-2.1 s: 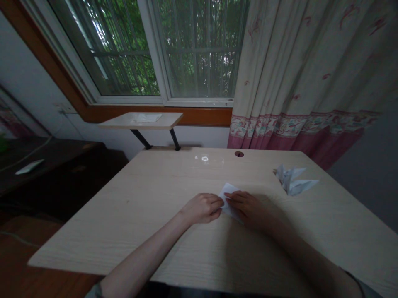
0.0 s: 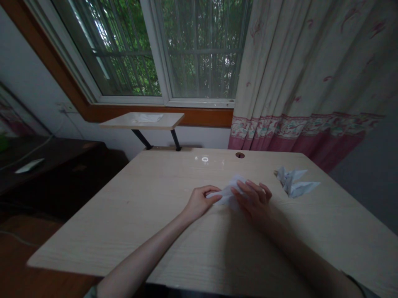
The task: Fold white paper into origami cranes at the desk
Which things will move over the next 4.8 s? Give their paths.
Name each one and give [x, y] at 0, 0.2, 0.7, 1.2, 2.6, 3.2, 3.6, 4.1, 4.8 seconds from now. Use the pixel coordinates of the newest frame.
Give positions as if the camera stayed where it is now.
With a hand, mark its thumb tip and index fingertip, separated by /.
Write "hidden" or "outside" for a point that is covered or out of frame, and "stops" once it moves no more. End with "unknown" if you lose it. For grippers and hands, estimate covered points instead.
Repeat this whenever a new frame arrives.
white origami paper: [228, 194] [228, 199] [225, 198] [224, 198] [225, 212] [225, 202] stops
left hand: [221, 195]/[221, 193] [221, 198]/[222, 194] [218, 196]/[219, 193] [217, 196]/[219, 192] [219, 201]/[220, 194] [221, 203]/[225, 198] [219, 204]/[224, 198] [217, 202]/[224, 197] [228, 221]/[228, 190]
right hand: [242, 199]/[233, 190] [240, 201]/[229, 193] [237, 202]/[226, 195] [235, 202]/[226, 194] [234, 213]/[227, 208] [232, 214]/[226, 197] [232, 228]/[226, 196] [234, 221]/[227, 199] [234, 212]/[227, 199]

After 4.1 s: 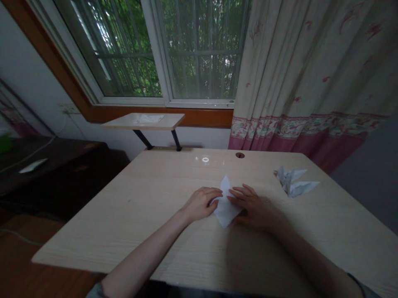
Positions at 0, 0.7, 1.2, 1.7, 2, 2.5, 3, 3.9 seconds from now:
left hand: [217, 202]/[224, 197] [228, 220]/[228, 190] [230, 221]/[227, 184] [228, 221]/[232, 202] [228, 221]/[229, 193] stops
right hand: [234, 220]/[227, 199] [234, 211]/[227, 199] [236, 208]/[229, 195] [240, 194]/[237, 183] [240, 194]/[238, 183] [238, 195]/[241, 192] [238, 192]/[242, 194] [239, 188]/[243, 193]

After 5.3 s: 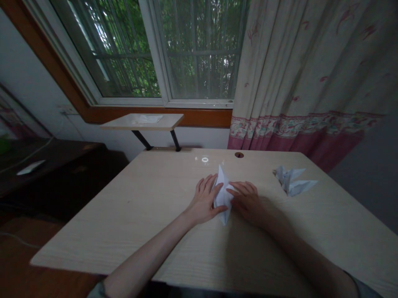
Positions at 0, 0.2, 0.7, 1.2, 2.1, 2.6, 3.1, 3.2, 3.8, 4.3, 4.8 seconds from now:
left hand: [226, 209]/[224, 185] [226, 207]/[223, 184] [216, 193]/[217, 180] [211, 190]/[214, 187] [218, 198]/[220, 191] [220, 199]/[221, 187] [214, 198]/[223, 195] [214, 198]/[223, 196] [220, 198]/[222, 201] [221, 203]/[223, 199] [225, 220]/[222, 200]
right hand: [235, 199]/[227, 192] [235, 200]/[225, 192] [235, 200]/[226, 192] [235, 200]/[227, 192] [236, 200]/[228, 196] [237, 198]/[232, 185] [239, 200]/[229, 192] [241, 199]/[230, 193] [236, 200]/[229, 198] [234, 200]/[230, 202] [235, 200]/[231, 203]

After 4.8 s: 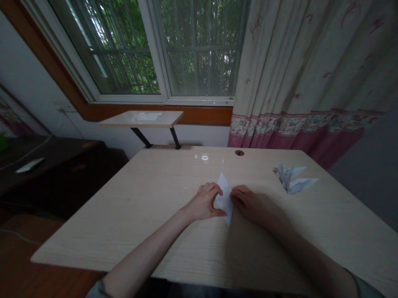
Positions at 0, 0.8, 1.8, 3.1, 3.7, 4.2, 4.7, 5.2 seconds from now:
left hand: [225, 217]/[222, 197] [224, 204]/[222, 198] [215, 206]/[222, 195] [218, 195]/[222, 187] [217, 195]/[220, 192] [217, 197]/[221, 193] [221, 199]/[224, 198] [224, 207]/[230, 205]
right hand: [235, 198]/[231, 201] [235, 201]/[230, 199] [228, 224]/[224, 193] [237, 194]/[230, 187] [238, 194]/[229, 184] [237, 197]/[228, 185] [234, 200]/[225, 190] [237, 199]/[225, 189]

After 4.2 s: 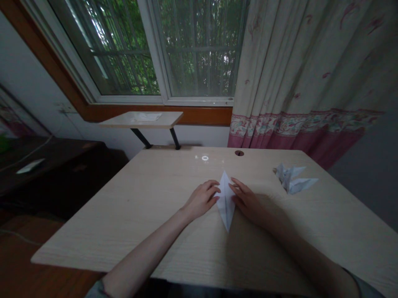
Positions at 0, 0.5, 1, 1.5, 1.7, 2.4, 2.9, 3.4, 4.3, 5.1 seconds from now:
left hand: [217, 197]/[221, 194] [220, 199]/[224, 198] [224, 208]/[230, 205] [225, 207]/[225, 208] [224, 207]/[223, 206] [221, 205]/[224, 200] [215, 201]/[222, 201] [219, 206]/[221, 205] [222, 201]/[219, 203] [223, 201]/[220, 199]
right hand: [237, 197]/[227, 185] [234, 200]/[225, 190] [237, 199]/[225, 190] [236, 199]/[225, 192] [236, 198]/[227, 192] [234, 201]/[229, 195] [234, 204]/[229, 199] [234, 205]/[229, 206] [233, 200]/[231, 202] [232, 199]/[230, 200]

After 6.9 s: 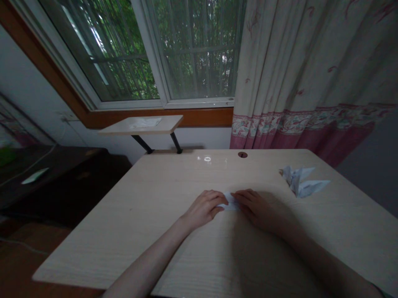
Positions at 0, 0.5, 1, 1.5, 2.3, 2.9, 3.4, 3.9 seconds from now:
left hand: [226, 210]/[228, 206] [224, 207]/[228, 207] [220, 203]/[226, 203] [225, 209]/[225, 205] [224, 208]/[228, 207] [216, 203]/[228, 205] [229, 213]/[228, 205] [229, 211]/[229, 207]
right hand: [243, 206]/[232, 199] [241, 207]/[231, 200] [238, 213]/[230, 208] [242, 213]/[232, 210] [243, 210]/[233, 209] [240, 213]/[231, 211] [240, 212]/[231, 211] [239, 208]/[233, 208]

